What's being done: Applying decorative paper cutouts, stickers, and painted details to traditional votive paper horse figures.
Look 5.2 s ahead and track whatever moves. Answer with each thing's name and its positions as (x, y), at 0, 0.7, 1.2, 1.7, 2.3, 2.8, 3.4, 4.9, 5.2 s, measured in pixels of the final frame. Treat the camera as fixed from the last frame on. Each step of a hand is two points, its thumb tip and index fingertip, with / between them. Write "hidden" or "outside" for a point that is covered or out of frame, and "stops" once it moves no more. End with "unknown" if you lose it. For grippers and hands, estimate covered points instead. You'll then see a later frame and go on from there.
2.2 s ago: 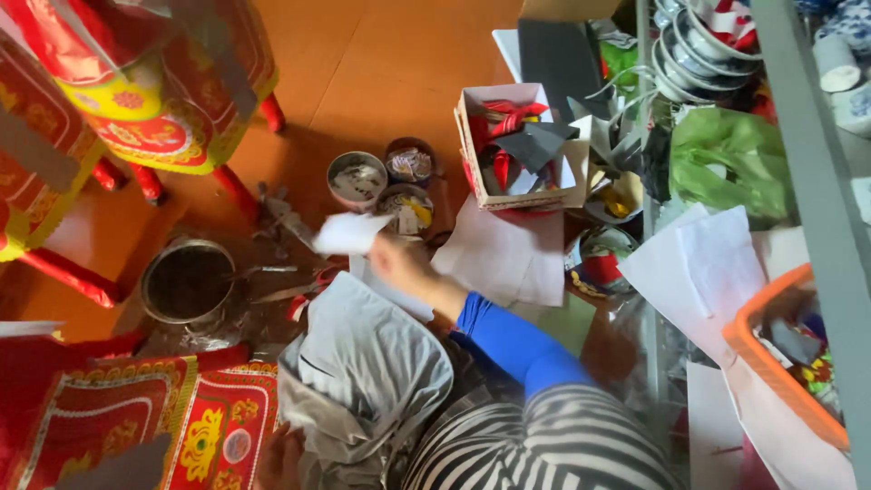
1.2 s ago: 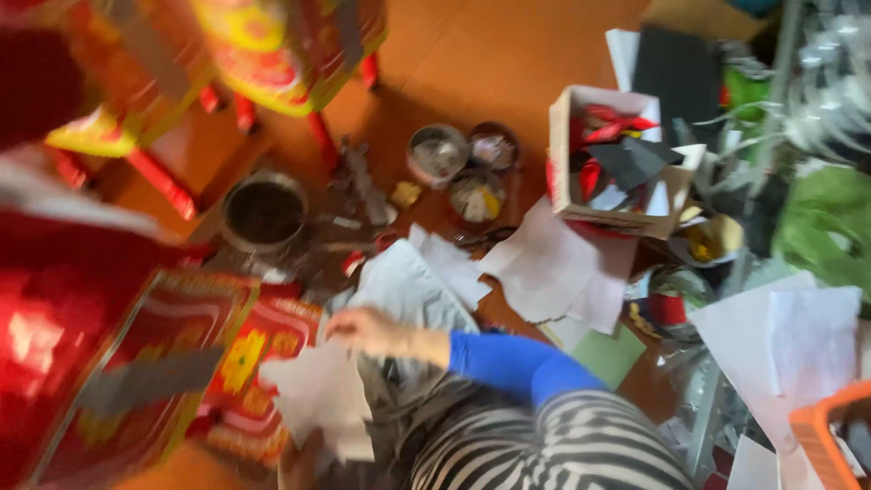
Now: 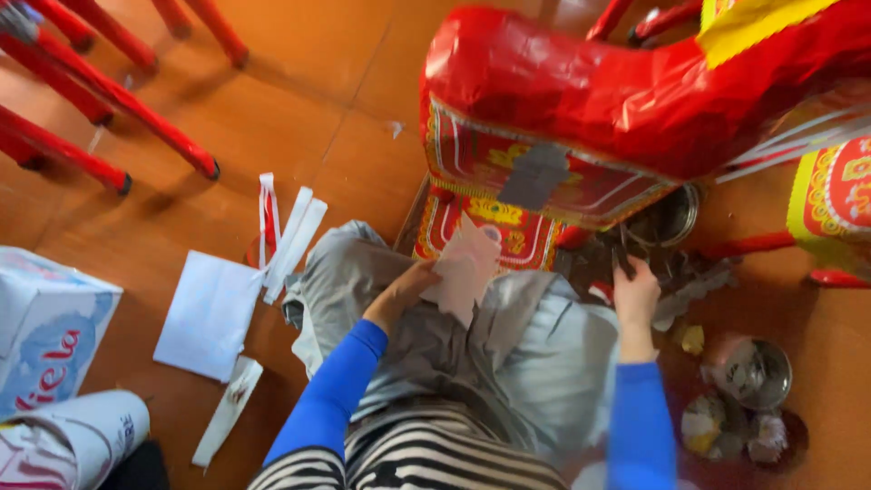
pink patterned saddle cutout with white back: (464, 268) (474, 241) (476, 239) (475, 236) (478, 242) (486, 242) (487, 245) (537, 305) (558, 293)
thin glue brush: (625, 248) (526, 236) (464, 228) (476, 275) (503, 262) (521, 253) (543, 234) hidden hidden
left hand: (444, 279)/(453, 268) (459, 260)/(467, 250) (463, 263)/(471, 253) (456, 254)/(465, 253) (458, 257)/(469, 254) (466, 257)/(477, 255) (465, 258)/(475, 255) (466, 245)/(481, 234) (486, 253)/(505, 245)
right hand: (619, 260)/(630, 252) (574, 342)/(570, 324) (490, 269)/(485, 249) (508, 317)/(501, 305) (525, 306)/(519, 283) (537, 292)/(529, 276) (553, 274)/(553, 257) (571, 297)/(584, 278) (587, 288)/(601, 274)

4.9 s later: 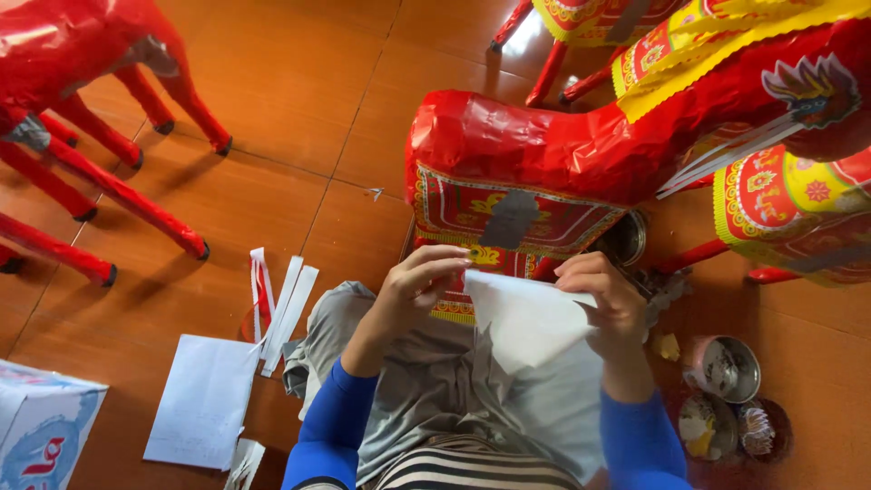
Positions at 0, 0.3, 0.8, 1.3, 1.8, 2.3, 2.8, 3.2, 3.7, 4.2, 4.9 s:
pink patterned saddle cutout with white back: (528, 316) (544, 302) (554, 263) (515, 141) (515, 137) (515, 156) (502, 136) (505, 142) (592, 74) stops
red paper horse with yellow mane and white reins: (538, 170) (538, 170) (538, 170) (538, 170) (538, 170) (538, 170) (538, 170) (538, 170) (538, 170) (499, 175) (489, 208)
left hand: (453, 275)/(466, 262) (472, 279)/(491, 267) (485, 235)/(488, 226) (484, 138)/(491, 115) (505, 159)/(495, 117) (513, 195)/(493, 117) (492, 190)/(491, 116) (479, 202)/(489, 115) (478, 205)/(486, 154) (489, 321)/(486, 295) (482, 337)/(474, 310)
right hand: (557, 304)/(563, 286) (568, 293)/(576, 280) (607, 232)/(609, 222) (557, 130)/(553, 120) (555, 135)/(552, 126) (483, 97)/(488, 106) (501, 152)/(520, 129) (526, 202)/(535, 141) (531, 298)/(531, 279) (518, 282)/(522, 263) (537, 255)/(531, 243)

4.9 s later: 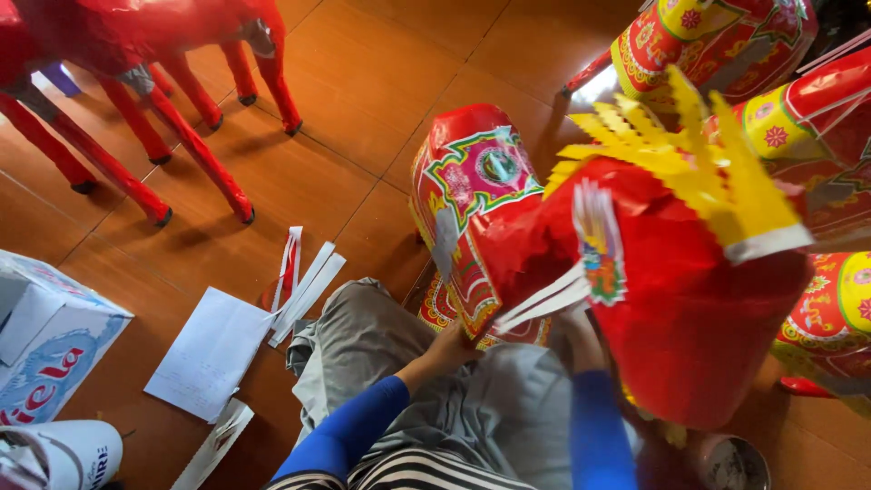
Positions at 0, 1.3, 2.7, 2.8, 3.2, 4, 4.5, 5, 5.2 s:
thin glue brush: (652, 337) (652, 337) (614, 275) (604, 262) (598, 226) (633, 347) stops
red paper horse with yellow mane and white reins: (524, 225) (602, 176) (582, 120) (582, 120) (582, 120) (574, 117) (564, 111) (551, 113) (544, 117)
left hand: (483, 350)/(482, 322) (473, 245)/(479, 232) (421, 293)/(426, 283) (411, 291)/(413, 283) (410, 293)/(410, 287) (466, 251)/(463, 233) (488, 250)/(483, 230) (482, 241)/(478, 235) (481, 241)/(478, 236)
right hand: (560, 286)/(557, 273) (554, 273)/(571, 266) (597, 322)/(597, 305) (592, 317)/(595, 297) (601, 279)/(606, 261) (626, 236)/(630, 233) (628, 208)/(641, 200) (611, 219)/(637, 194) (597, 232)/(621, 210)

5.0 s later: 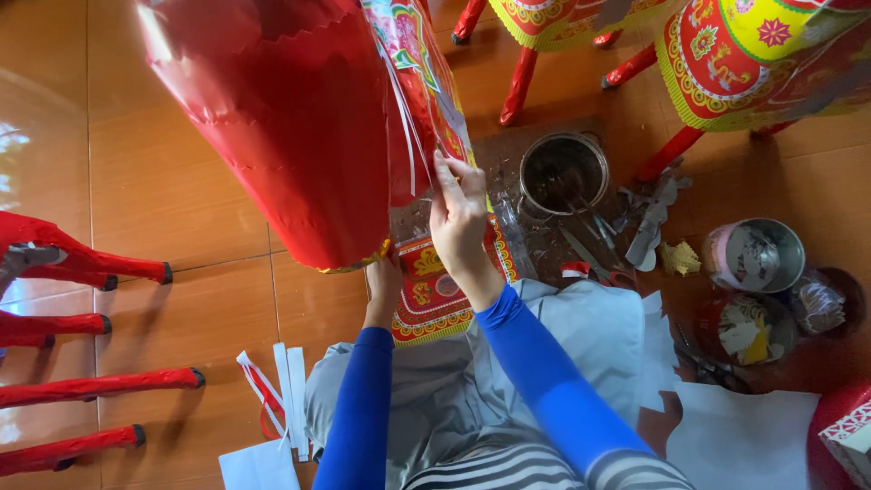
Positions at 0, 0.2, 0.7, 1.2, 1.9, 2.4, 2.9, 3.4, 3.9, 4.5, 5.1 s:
thin glue brush: (588, 218) (588, 218) (588, 218) (588, 218) (588, 218) (588, 218) (588, 218) (588, 218) (588, 218) (566, 184) (527, 207)
red paper horse with yellow mane and white reins: (327, 116) (326, 123) (334, 126) (298, 140) (288, 150) (397, 198) stops
scalloped red and yellow bib cutout with white back: (742, 438) (742, 438) (742, 438) (742, 438) (742, 438) (742, 438) (742, 438) (738, 418) (531, 335) (423, 315) (428, 317)
left hand: (396, 248)/(390, 245) (395, 249)/(391, 246) (401, 243)/(384, 240) (421, 209)/(427, 199) (405, 221)/(417, 206) (391, 296)/(399, 292) (396, 305)/(406, 305) (492, 385)/(502, 391) (462, 334)/(479, 320) (385, 323)/(392, 308) (391, 328)/(396, 313)
right hand: (442, 184)/(437, 152) (446, 201)/(440, 173) (459, 243)/(481, 214) (491, 208)/(492, 188) (479, 244)/(478, 229) (649, 325)/(648, 328) (661, 431)/(660, 432) (665, 400)/(688, 407) (487, 314)/(485, 316) (562, 203)/(561, 199) (534, 243)/(522, 242)

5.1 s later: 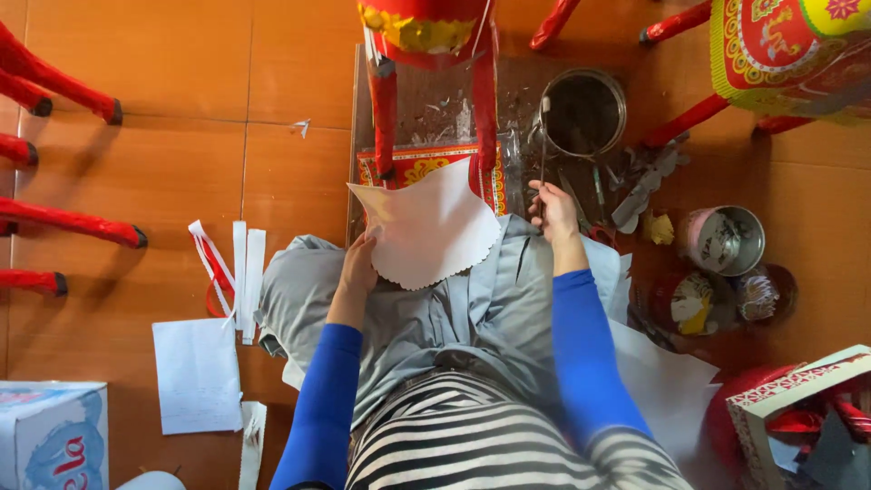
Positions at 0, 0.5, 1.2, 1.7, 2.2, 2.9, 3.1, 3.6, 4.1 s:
thin glue brush: (543, 147) (497, 216) (402, 207) (360, 222) (380, 262) (486, 166) (505, 187) (594, 139) (608, 148)
scalloped red and yellow bib cutout with white back: (429, 229) (403, 222) (390, 224) (389, 219) (381, 221) (411, 209) (412, 207) (426, 209) (440, 211)
left hand: (375, 237)/(382, 224) (375, 245)/(362, 216) (376, 243)/(363, 221) (372, 243)/(363, 222) (327, 231)/(353, 219) (339, 221)/(363, 212) (342, 220)/(363, 211) (379, 231)/(378, 211) (428, 227)/(420, 192)
right hand: (542, 185)/(530, 181) (527, 238)/(516, 226) (432, 233)/(417, 219) (394, 239)/(373, 229) (415, 282)/(403, 272) (513, 188)/(507, 186) (538, 193)/(527, 187) (621, 175)/(616, 167) (417, 171)/(422, 167)

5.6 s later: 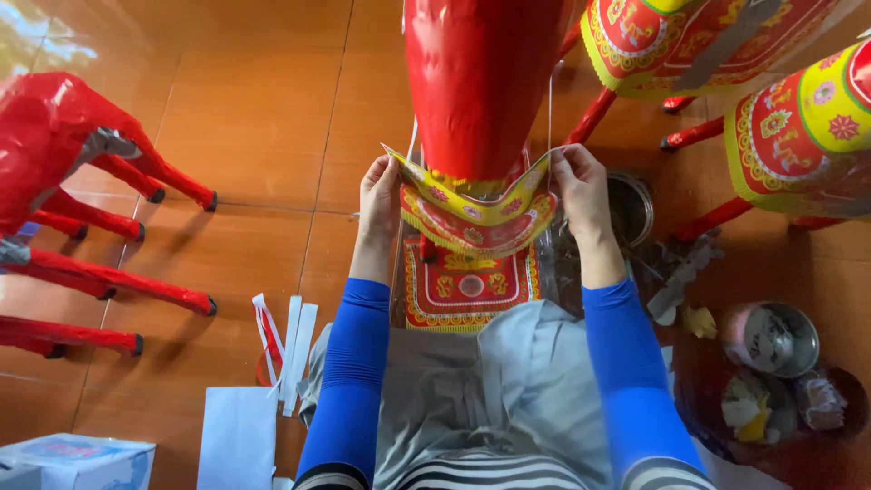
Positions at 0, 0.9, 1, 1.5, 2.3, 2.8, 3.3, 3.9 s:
red paper horse with yellow mane and white reins: (483, 82) (482, 115) (478, 121) (498, 136) (442, 154) (489, 134) (538, 124) (538, 124)
scalloped red and yellow bib cutout with white back: (476, 211) (474, 215) (466, 222) (410, 203) (407, 194) (405, 188) (479, 204) (450, 210)
left hand: (390, 159)/(400, 159) (418, 126)/(421, 120) (413, 126)/(414, 123) (427, 140)/(395, 107) (414, 113)/(414, 89) (386, 162)/(376, 151) (437, 238)/(436, 238) (442, 240)/(446, 241)
right hand: (555, 153)/(548, 159) (536, 124)/(532, 109) (523, 130)/(520, 115) (518, 119)/(511, 108) (523, 101)/(515, 98) (541, 189)/(541, 155) (502, 255)/(506, 254) (442, 206)/(428, 172)

